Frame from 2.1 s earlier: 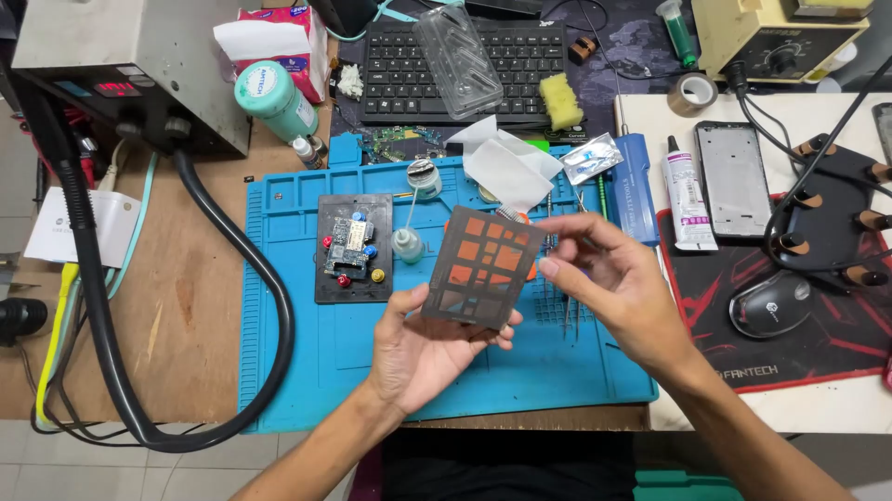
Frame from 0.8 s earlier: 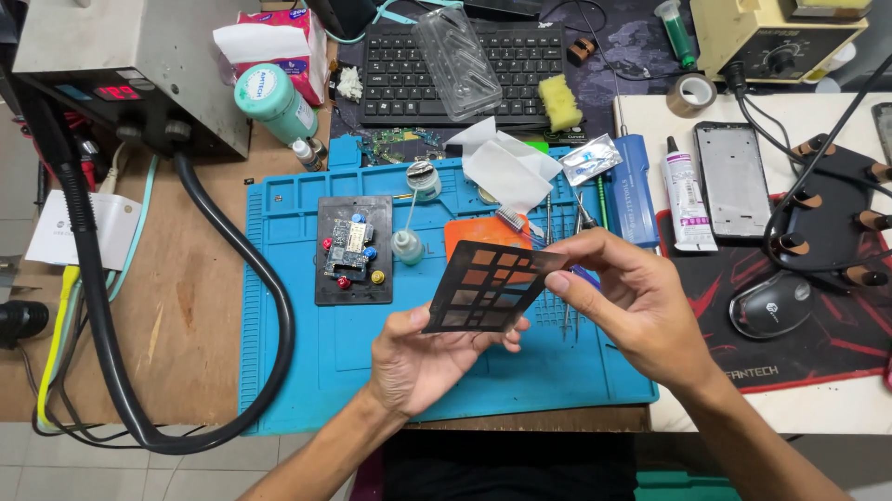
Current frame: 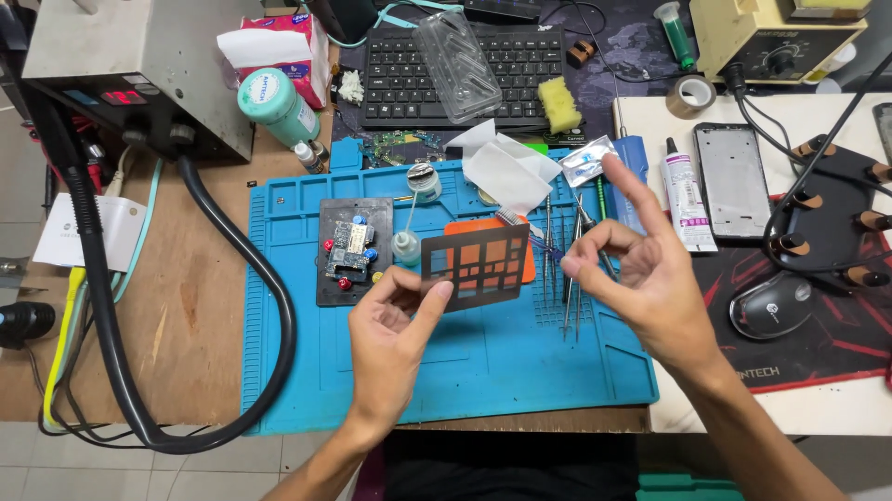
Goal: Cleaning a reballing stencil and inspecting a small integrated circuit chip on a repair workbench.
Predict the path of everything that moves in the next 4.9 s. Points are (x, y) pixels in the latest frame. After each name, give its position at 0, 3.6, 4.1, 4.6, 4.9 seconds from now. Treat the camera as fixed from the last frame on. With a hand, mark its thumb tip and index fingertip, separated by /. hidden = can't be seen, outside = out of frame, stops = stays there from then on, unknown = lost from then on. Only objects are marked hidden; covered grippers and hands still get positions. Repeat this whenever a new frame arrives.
metal reballing stencil: (475, 267) (512, 232) (512, 234) (499, 229) (501, 232)
right hand: (569, 263)/(607, 154) (563, 261)/(554, 235) (563, 260)/(553, 236) (550, 257)/(542, 232) (552, 255)/(550, 240)

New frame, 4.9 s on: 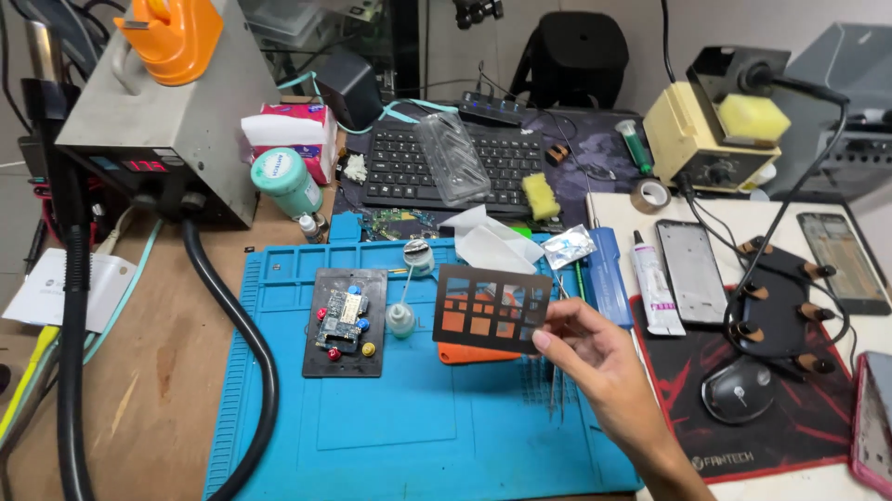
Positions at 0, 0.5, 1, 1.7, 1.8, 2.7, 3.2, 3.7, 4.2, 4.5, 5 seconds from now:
metal reballing stencil: (491, 309) (480, 309) (492, 318) (489, 320) (491, 325) (502, 345) (509, 350) (498, 359) (469, 366) (468, 367) (481, 368)
left hand: (124, 432)/(98, 403) outside/(192, 466) (444, 349)/(404, 304) (462, 338)/(469, 325) (464, 342)/(472, 326) (472, 360)/(475, 367) (476, 363)/(478, 370) (467, 354)/(460, 362) (448, 369)/(417, 315) (413, 370)/(402, 366) (434, 368)/(434, 361)
right hand: (539, 334)/(536, 318) (532, 335)/(527, 317) (537, 339)/(533, 326) (532, 340)/(556, 254) (522, 343)/(525, 276) (528, 334)/(515, 333) (527, 336)/(517, 337) (525, 363)/(522, 360) (511, 374)/(505, 364) (499, 393)/(488, 375) (512, 371)/(518, 339)

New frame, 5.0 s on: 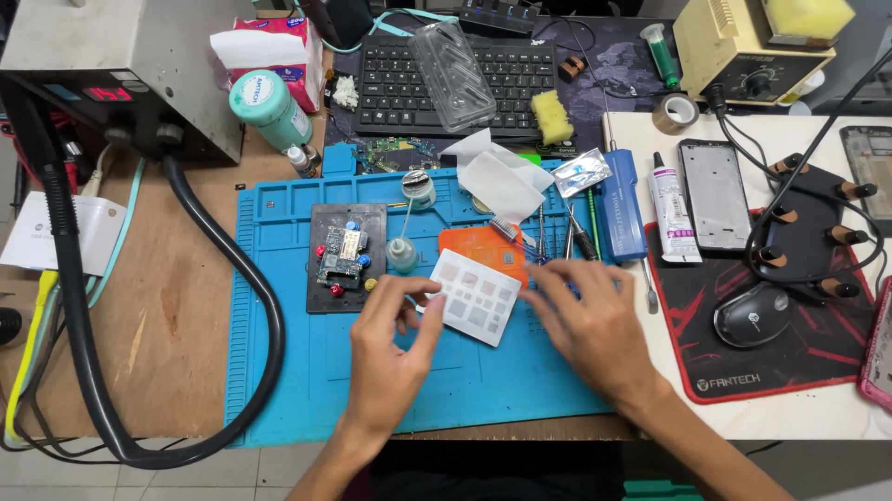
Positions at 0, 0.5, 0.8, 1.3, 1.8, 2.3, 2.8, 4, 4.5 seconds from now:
purple toothbrush: (546, 262) (570, 253) (558, 269) (540, 281) (545, 281) (539, 283) (540, 283) (567, 291) (567, 290)
small squeeze bottle: (401, 255) (401, 255) (401, 255) (435, 263) (441, 246) (454, 250) (453, 249) (436, 238) (407, 251)
left hand: (438, 300)/(438, 294) (499, 262)/(493, 257) (425, 263)/(377, 233) (441, 279)/(444, 238) (430, 257)/(447, 229) (430, 258)/(462, 235) (424, 260)/(461, 236) (441, 249)/(435, 217) (416, 259)/(394, 234)
right hand: (519, 304)/(526, 272) (576, 268)/(566, 247) (560, 278)/(549, 261) (547, 291)/(536, 271) (548, 290)/(539, 273) (547, 292)/(538, 276) (547, 294)/(539, 276) (573, 304)/(562, 285) (574, 304)/(562, 284)

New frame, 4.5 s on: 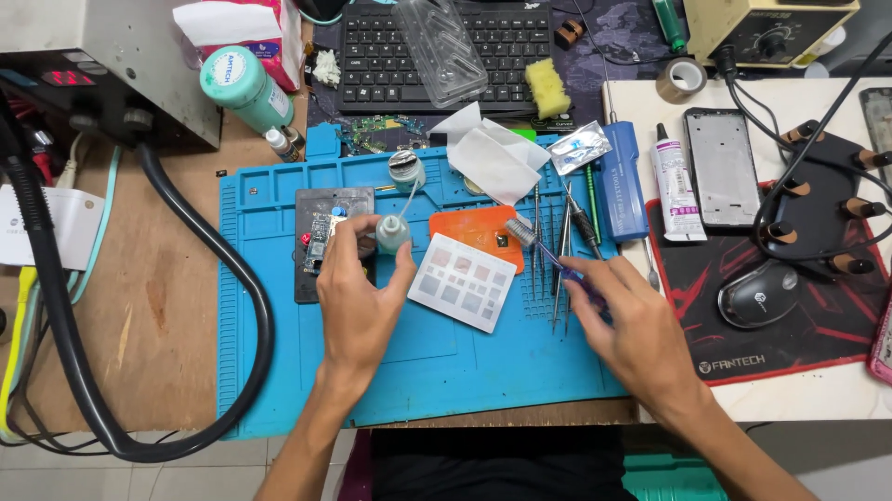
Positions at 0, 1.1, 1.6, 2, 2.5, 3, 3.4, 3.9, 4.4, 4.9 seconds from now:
metal reballing stencil: (461, 283) (473, 280) (484, 189) (478, 210) (467, 228) (467, 226) (469, 230) (470, 227) (466, 235) (532, 274)
purple toothbrush: (563, 271) (577, 266) (611, 239) (562, 242) (543, 264) (554, 236) (548, 246) (565, 250) (564, 250) (606, 237)
left hand: (403, 244)/(379, 218) (463, 280)/(451, 282) (471, 213)/(481, 178) (472, 231)/(487, 206) (460, 249)/(473, 223) (460, 248)/(473, 227) (460, 253)/(474, 228) (463, 252)/(476, 230) (462, 254)/(476, 229) (494, 286)/(525, 255)
right hand: (570, 286)/(558, 265) (589, 286)/(575, 263) (612, 258)/(608, 220) (586, 276)/(559, 242) (581, 278)/(552, 247) (588, 262)/(546, 243) (581, 266)/(550, 237) (596, 288)/(561, 256) (592, 278)/(562, 248) (577, 243)/(580, 263)

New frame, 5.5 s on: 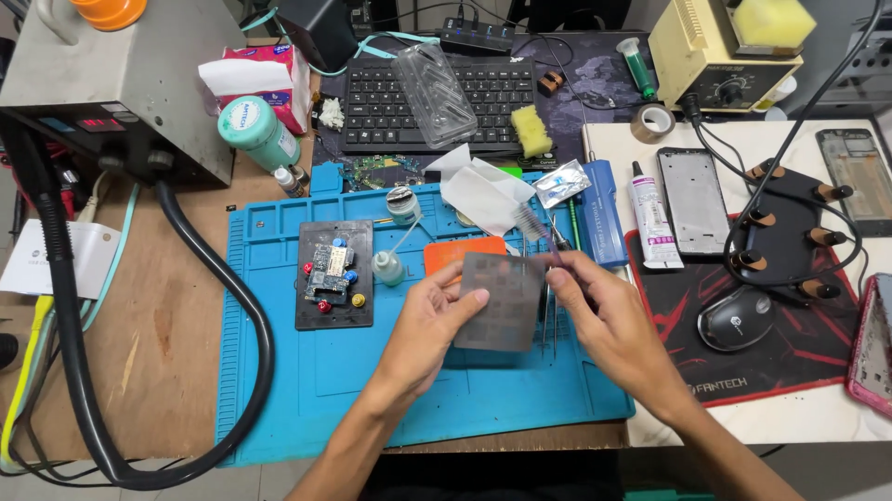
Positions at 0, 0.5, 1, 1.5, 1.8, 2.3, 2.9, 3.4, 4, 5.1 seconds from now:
metal reballing stencil: (499, 302) (505, 287) (572, 298) (583, 303) (584, 305) (597, 306) (594, 306) (594, 306) (574, 305) (519, 285)
purple toothbrush: (557, 262) (533, 295) (620, 328) (634, 336) (636, 337) (647, 339) (645, 339) (646, 341) (625, 337) (555, 307)
black computer mouse: (736, 320) (736, 320) (736, 320) (747, 330) (752, 331) (751, 331) (762, 339) stops
left hand: (483, 295)/(485, 258) (495, 278)/(503, 253) (562, 271)/(525, 250) (578, 277)/(533, 257) (580, 278)/(537, 256) (591, 280)/(589, 263) (588, 281)/(588, 262) (589, 280)/(589, 263) (570, 279)/(545, 255) (507, 261)/(516, 246)
right hand: (554, 273)/(540, 266) (551, 321)/(525, 286) (697, 310)/(747, 290) (719, 334)/(756, 305) (728, 341)/(761, 308) (725, 338)/(760, 309) (740, 350)/(767, 317) (744, 351)/(769, 318) (739, 351)/(773, 317) (565, 339)/(556, 295)

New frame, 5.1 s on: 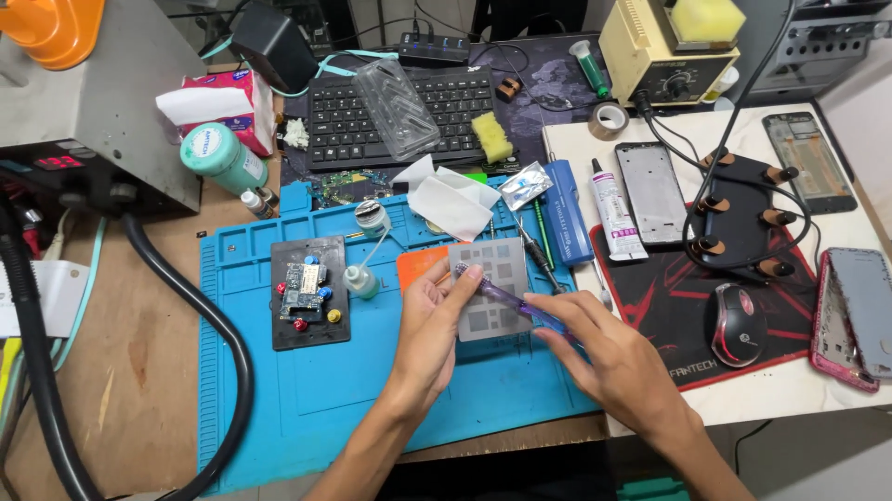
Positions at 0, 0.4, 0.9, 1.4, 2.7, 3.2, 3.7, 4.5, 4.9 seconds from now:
metal reballing stencil: (492, 289) (459, 296) (454, 307) (455, 304) (433, 306) (446, 299) (487, 292) (455, 293) (436, 293)
purple toothbrush: (527, 309) (496, 280) (477, 293) (487, 296) (532, 283) (546, 316) (546, 316) (546, 316) hidden
folded white tissue: (450, 207) (450, 207) (450, 207) (450, 207) (450, 207) (450, 207) (535, 187) (580, 197) (580, 197)
white cleaning cloth: (440, 177) (440, 177) (440, 177) (440, 177) (440, 177) (440, 177) (440, 177) (441, 178) (464, 276)
left hand: (477, 267)/(487, 251) (452, 300)/(444, 258) (445, 311)/(435, 264) (447, 304)/(443, 267) (421, 317)/(406, 268) (431, 308)/(417, 257) (473, 303)/(466, 250) (440, 305)/(428, 253) (441, 304)/(436, 250)
right hand: (541, 339)/(529, 297) (520, 307)/(484, 284) (513, 311)/(472, 292) (517, 323)/(480, 295) (544, 302)/(532, 284) (490, 218)/(496, 209) (570, 203)/(575, 209) (459, 200)/(461, 186) (466, 311)/(455, 283)

